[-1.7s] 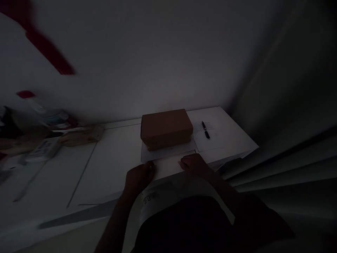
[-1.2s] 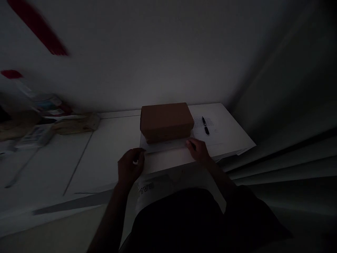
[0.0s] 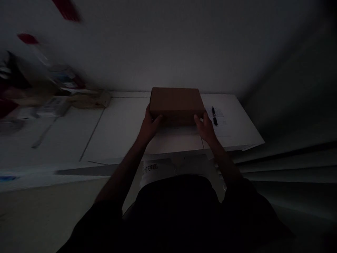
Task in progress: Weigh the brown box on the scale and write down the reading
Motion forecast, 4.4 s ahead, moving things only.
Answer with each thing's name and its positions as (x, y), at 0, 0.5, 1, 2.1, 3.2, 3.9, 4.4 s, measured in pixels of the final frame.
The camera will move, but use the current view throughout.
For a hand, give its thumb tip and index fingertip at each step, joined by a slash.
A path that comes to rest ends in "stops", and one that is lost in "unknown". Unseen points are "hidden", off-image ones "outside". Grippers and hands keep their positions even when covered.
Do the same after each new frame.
brown cardboard box: (176, 106) (150, 102) (102, 114) (104, 122) (123, 119) stops
black pen: (214, 117) (214, 117) (214, 117) (214, 117) (214, 117) (214, 117) (216, 108)
left hand: (161, 116)/(154, 104) (133, 120)/(122, 105) (85, 138)/(64, 124) (90, 148)/(68, 135) (185, 147)/(193, 141) (213, 143)/(218, 136) (212, 144)/(217, 137)
right hand: (194, 115)/(197, 110) (171, 112)/(175, 101) (131, 123)/(132, 109) (135, 131)/(133, 117) (184, 138)/(184, 138) (211, 115)/(213, 111) (216, 106)/(216, 104)

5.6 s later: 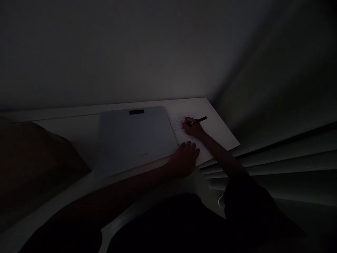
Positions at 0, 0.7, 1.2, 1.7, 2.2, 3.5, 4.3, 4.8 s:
brown cardboard box: (35, 165) (35, 165) (35, 165) (35, 165) (35, 165) (35, 165) (35, 165) outside
black pen: (197, 122) (196, 121) (197, 120) (197, 119) (209, 121) (193, 127) stops
left hand: (194, 161)/(198, 150) (195, 161)/(198, 150) (195, 162)/(198, 150) (195, 161)/(198, 150) (194, 161)/(197, 150) (187, 174)/(191, 162) unknown
right hand: (181, 122)/(187, 126) (182, 122)/(186, 127) (182, 121)/(186, 126) (183, 122)/(187, 127) (193, 110)/(197, 116) (194, 117)/(188, 117) (104, 143)/(97, 127) (24, 158)/(42, 149)

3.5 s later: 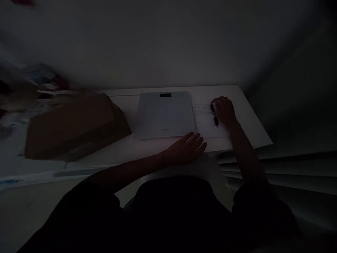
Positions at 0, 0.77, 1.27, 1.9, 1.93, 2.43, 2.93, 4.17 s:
brown cardboard box: (78, 126) (78, 126) (75, 128) (73, 129) (73, 129) (73, 129) (75, 109) (161, 102)
left hand: (198, 154)/(205, 145) (3, 162)/outside (21, 141)/(47, 135) (30, 145)/(47, 140) (30, 145)/(46, 140) (33, 146)/(46, 140) unknown
right hand: (218, 104)/(212, 104) (137, 110)/(135, 100) (100, 113)/(108, 112) (93, 117)/(102, 114) (93, 117)/(102, 114) (96, 117)/(101, 112) (109, 100)/(112, 96) (187, 102)/(184, 98)

